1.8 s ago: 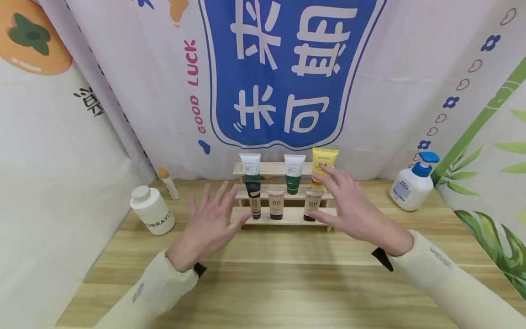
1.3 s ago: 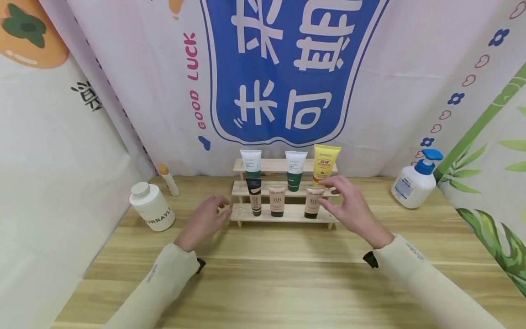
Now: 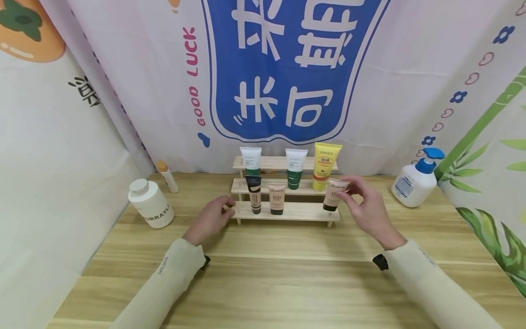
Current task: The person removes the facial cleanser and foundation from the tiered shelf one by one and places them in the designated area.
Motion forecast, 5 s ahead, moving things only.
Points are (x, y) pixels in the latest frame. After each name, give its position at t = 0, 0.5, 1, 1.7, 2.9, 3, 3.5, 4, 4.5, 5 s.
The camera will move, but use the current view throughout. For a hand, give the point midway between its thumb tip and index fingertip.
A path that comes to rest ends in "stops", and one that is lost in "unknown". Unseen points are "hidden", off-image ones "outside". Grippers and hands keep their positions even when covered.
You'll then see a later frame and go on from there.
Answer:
beige BB cream tube with black cap: (333, 195) (357, 180) (353, 178) (346, 194) (346, 201) stops
right hand: (332, 186) (355, 170) (349, 169) (339, 178) (336, 187) (337, 188) (343, 177) (344, 171) (303, 190) (275, 190)

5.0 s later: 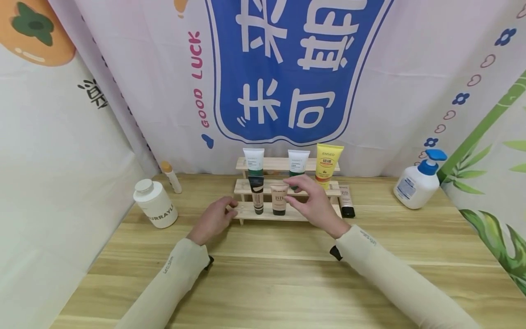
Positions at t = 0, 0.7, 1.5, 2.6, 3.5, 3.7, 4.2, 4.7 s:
beige BB cream tube with black cap: (279, 200) (284, 200) (344, 196) (361, 199) stops
right hand: (277, 190) (279, 190) (342, 185) (356, 183) (353, 189) (354, 188) (355, 167) (331, 183)

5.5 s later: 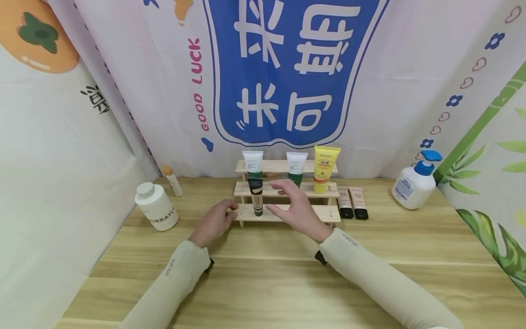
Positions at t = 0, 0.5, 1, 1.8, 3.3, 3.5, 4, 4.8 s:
black and tan foundation tube: (256, 197) (256, 197) (256, 197) (267, 195) (377, 202) stops
right hand: (260, 195) (254, 188) (247, 189) (263, 183) (370, 181) (367, 183) (363, 191) (359, 174)

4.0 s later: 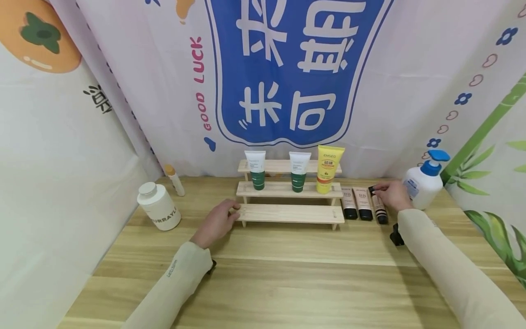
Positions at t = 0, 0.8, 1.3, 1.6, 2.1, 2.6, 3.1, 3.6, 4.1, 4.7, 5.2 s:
yellow facial cleanser tube: (328, 169) (328, 169) (328, 169) (328, 169) (330, 171) (351, 183) (367, 225) (365, 250) stops
right hand: (367, 191) (364, 174) (339, 154) (328, 155) (327, 157) (351, 167) (359, 201) (351, 222) (352, 228) (346, 216) (323, 187)

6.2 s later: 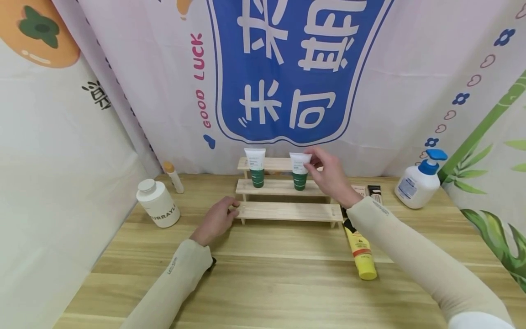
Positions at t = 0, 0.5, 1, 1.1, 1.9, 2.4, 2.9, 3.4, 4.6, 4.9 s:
white and green cleanser tube: (300, 171) (336, 175) (383, 203) (390, 219) (384, 248) (385, 249) (386, 248) (385, 254) stops
right hand: (297, 160) (336, 162) (385, 189) (387, 200) (374, 226) (375, 230) (376, 225) (360, 206) (266, 156) (255, 156)

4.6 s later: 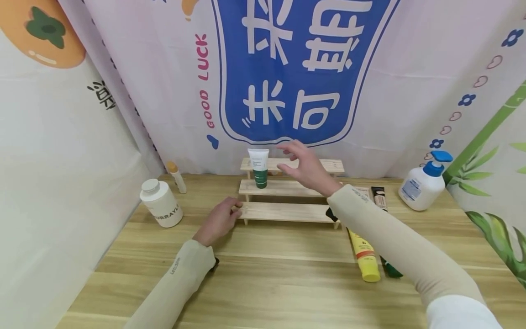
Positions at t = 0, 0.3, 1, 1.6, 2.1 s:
white and green cleanser tube: (260, 168) (260, 168) (269, 171) (321, 161) (377, 185)
right hand: (269, 156) (258, 156) (266, 157) (320, 147) (377, 166)

